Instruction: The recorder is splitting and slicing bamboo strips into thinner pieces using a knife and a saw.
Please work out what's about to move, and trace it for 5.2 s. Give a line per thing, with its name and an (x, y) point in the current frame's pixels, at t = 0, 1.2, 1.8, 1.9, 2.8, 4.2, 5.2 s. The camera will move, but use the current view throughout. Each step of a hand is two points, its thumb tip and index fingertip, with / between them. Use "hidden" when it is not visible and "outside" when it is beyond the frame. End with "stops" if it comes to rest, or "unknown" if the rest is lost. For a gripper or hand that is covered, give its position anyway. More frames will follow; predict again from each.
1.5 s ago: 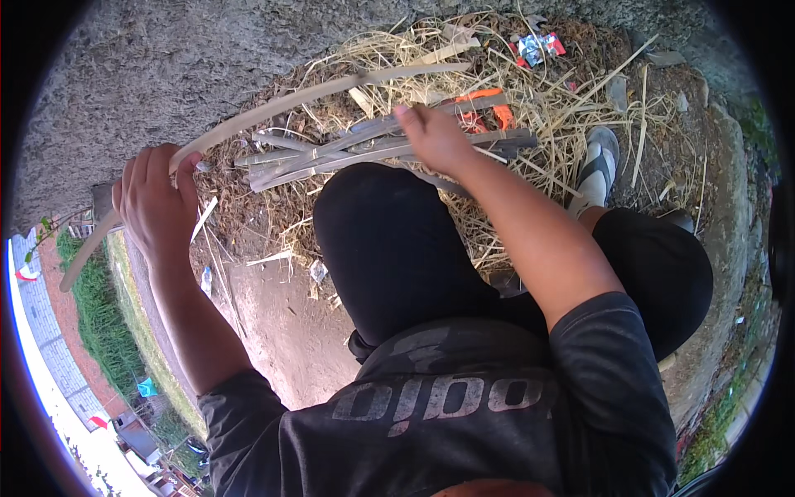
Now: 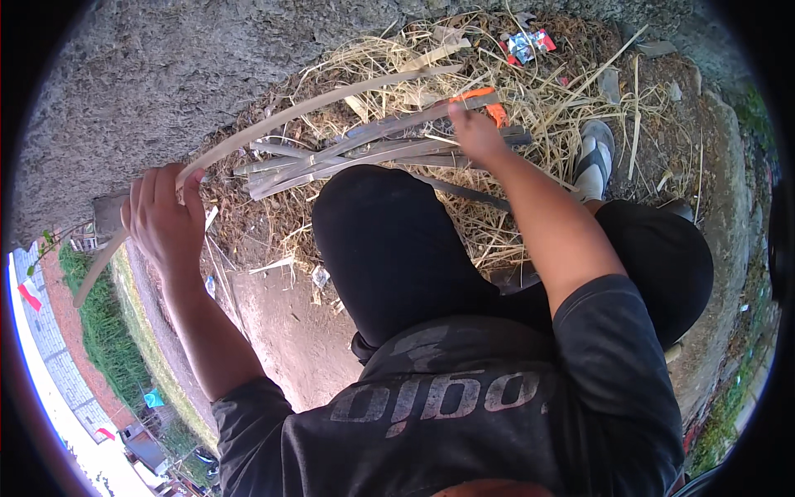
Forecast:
long pale bamboo strip: (255, 130) (257, 124) (263, 128) (262, 128) (257, 149) (268, 134) (253, 81)
long dark knife: (441, 93) (365, 99) (349, 98) (361, 101) (322, 109) (374, 102) hidden
left hand: (195, 160)/(177, 167) (194, 159)/(177, 167) (200, 165)/(181, 171) (200, 166)/(181, 172) (206, 181)/(191, 188) (202, 176)/(188, 181) (206, 232)/(205, 239)
right hand: (447, 101)/(458, 116) (396, 134)/(402, 125) (399, 138)/(400, 128) (405, 148)/(407, 141) (357, 131)/(380, 138) (405, 119)/(411, 128) outside

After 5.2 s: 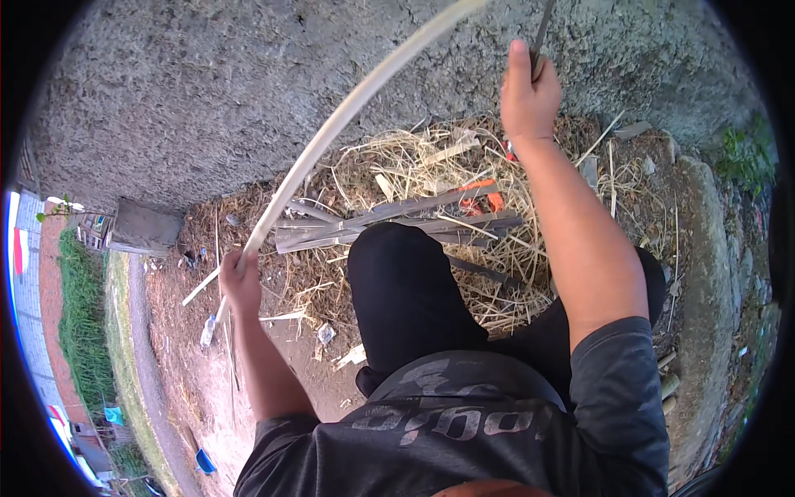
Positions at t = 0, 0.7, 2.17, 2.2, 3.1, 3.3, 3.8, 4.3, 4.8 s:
long pale bamboo strip: (320, 143) (489, 82) (380, 127) (375, 125) (390, 150) (387, 158) (367, 138) (211, 106) (315, 68)
long dark knife: (543, 31) (630, 21) (563, 74) (565, 73) (519, 77) (532, 77) (536, 63) (528, 52) (433, 56)
left hand: (253, 249)/(249, 255) (336, 182)/(322, 190) (264, 261)/(260, 260) (263, 262)/(258, 261) (279, 276)/(271, 291) (279, 283)/(275, 298) (276, 286)/(275, 302) (249, 146)/(264, 150) (342, 92)/(370, 92)
right hand: (514, 49)/(513, 75) (599, 39)/(578, 55) (566, 100)/(573, 124) (570, 100)/(576, 124) (546, 120)/(562, 132) (553, 120)/(566, 134) (550, 108)/(562, 125) (523, 89)/(533, 109) (436, 133)/(448, 119)

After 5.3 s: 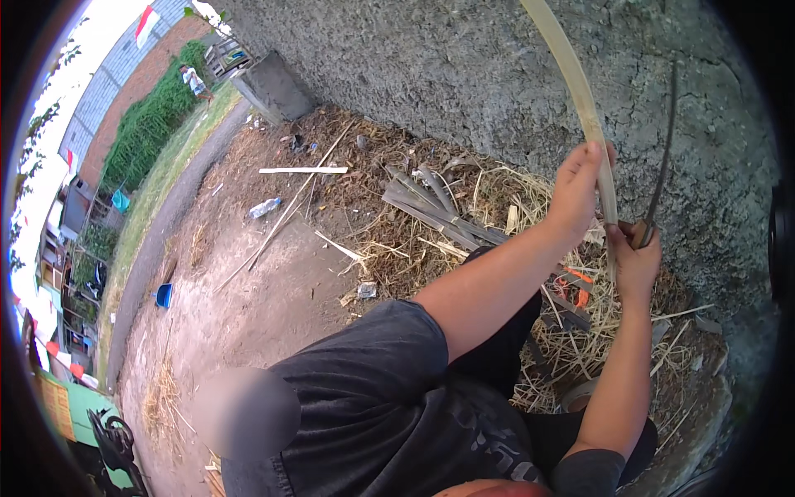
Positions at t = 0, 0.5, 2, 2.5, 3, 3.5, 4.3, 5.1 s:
long pale bamboo strip: (579, 87) (499, 107) (499, 163) (518, 170) (473, 142) (501, 196) (536, 178) (535, 185)
long dark knife: (665, 162) (639, 201) (595, 174) (611, 190) (620, 194) (607, 197) (556, 194) (618, 252)
left hand: (578, 130)/(597, 140) (433, 50)/(474, 62) (546, 156)/(550, 175) (574, 176)/(571, 186) (272, 164)/(310, 94) (197, 76)/(373, 3) outside (399, 14)/(461, 30)
right hand: (612, 224)/(627, 225) (614, 255)/(626, 255) (572, 205)/(588, 210) (584, 219)/(601, 224) (589, 216)/(602, 220) (581, 226)/(595, 227) (560, 248)/(553, 265) (614, 267)/(604, 282)

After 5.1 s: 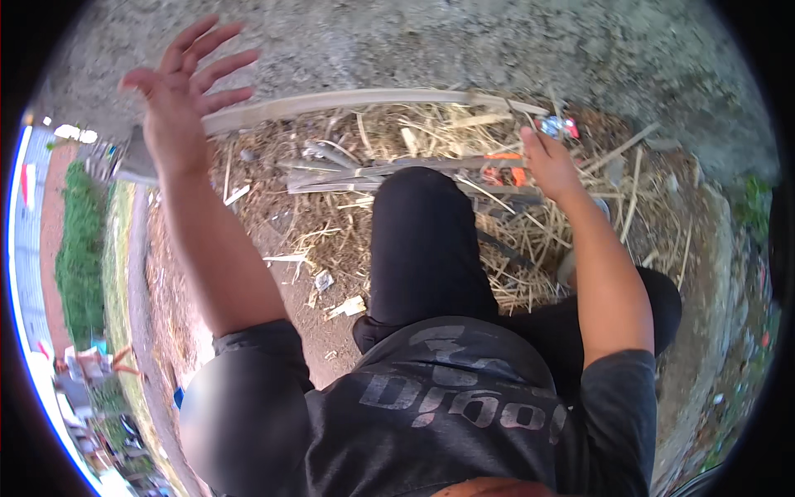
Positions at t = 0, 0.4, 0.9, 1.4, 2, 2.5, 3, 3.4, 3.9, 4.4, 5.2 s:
long pale bamboo strip: (360, 97) (289, 103) (297, 126) (307, 141) (323, 148) (315, 156) (335, 113) (394, 92) (403, 94) (384, 98) (386, 96)
long dark knife: (522, 114) (461, 92) (476, 104) (500, 100) (524, 101) (514, 84) (490, 69) (482, 124) (444, 112) (517, 117) (471, 104)
left hand: (123, 63)/(218, 14) (120, 57)/(220, 13) (165, 64)/(240, 55) (175, 54)/(255, 45) (168, 45)/(272, 30) (176, 51)/(269, 42) (185, 52)/(256, 30) (129, 73)/(237, 8) (131, 90)/(217, 21) (140, 101)/(196, 53) (123, 106)/(179, 52)
right hand: (525, 130)/(525, 150) (495, 123)/(504, 152) (510, 134)/(518, 158) (530, 130)/(532, 160) (543, 131)/(540, 158) (542, 119)/(539, 148) (531, 110)/(530, 138) (507, 145)/(504, 167) (484, 142)/(485, 151) (527, 129)/(530, 153) (518, 140)/(511, 156)

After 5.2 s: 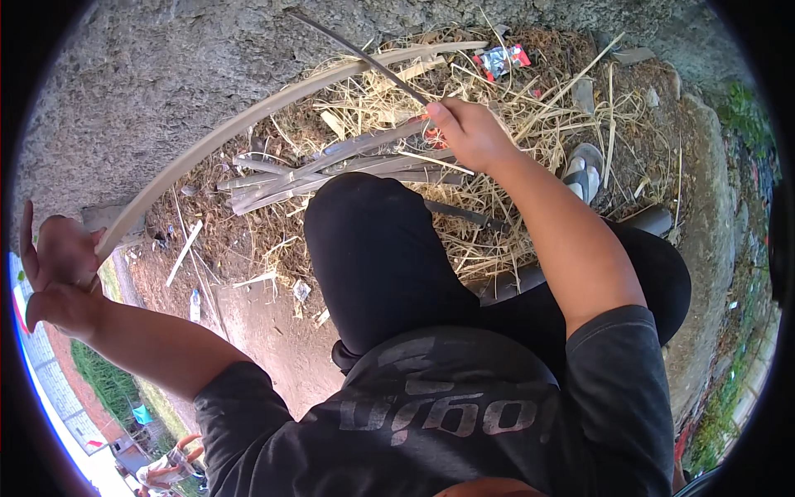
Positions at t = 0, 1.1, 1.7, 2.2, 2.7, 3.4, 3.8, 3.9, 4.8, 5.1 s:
long pale bamboo strip: (263, 108) (261, 114) (264, 115) (273, 119) (281, 120) (283, 126) (293, 134) (297, 137) (293, 139) (288, 137)
long dark knife: (379, 68) (406, 79) (433, 71) (443, 64) (452, 77) (455, 74) (355, 114) (357, 119) (428, 82) (345, 117)
right hand: (450, 97)/(450, 114) (431, 84)/(438, 100) (448, 88)/(454, 106) (456, 87)/(465, 109) (459, 98)/(470, 115) (462, 91)/(469, 113) (396, 144)/(417, 149) (400, 146)/(419, 149) (436, 112)/(458, 125) (404, 152)/(408, 141)

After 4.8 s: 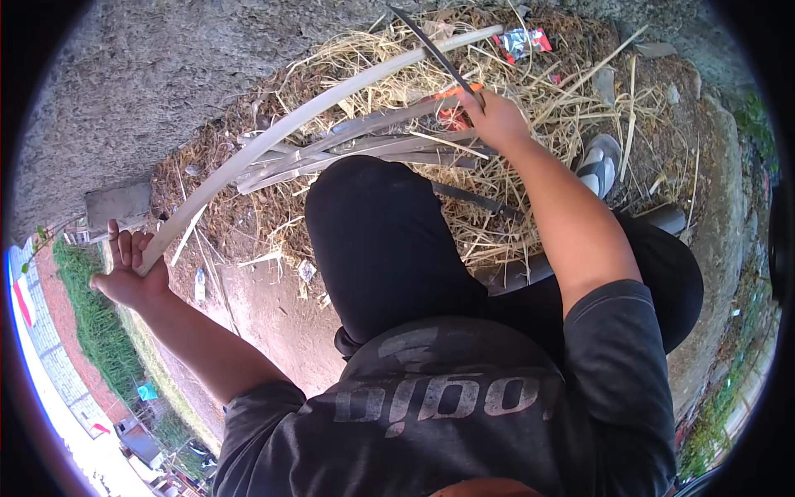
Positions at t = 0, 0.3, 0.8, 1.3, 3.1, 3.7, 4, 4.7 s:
long pale bamboo strip: (298, 118) (294, 115) (284, 119) (282, 134) (248, 121) (264, 97) (280, 97) (292, 111)
long dark knife: (443, 61) (354, 95) (379, 98) (344, 114) (287, 107) (298, 92) (400, 54) (460, 74)
left hand: (89, 280)/(115, 214) (85, 282)/(109, 213) (78, 288)/(102, 212) (81, 297)/(112, 217) (65, 309)/(61, 232) (77, 275)/(77, 207) (89, 261)/(93, 201) (95, 274)/(101, 224)
right hand: (452, 92)/(474, 107) (417, 133)/(421, 122) (408, 113)/(419, 103) (426, 130)/(432, 124) (369, 136)/(399, 134) (365, 128)/(395, 127) (414, 93)/(434, 105) (450, 77)/(463, 98)

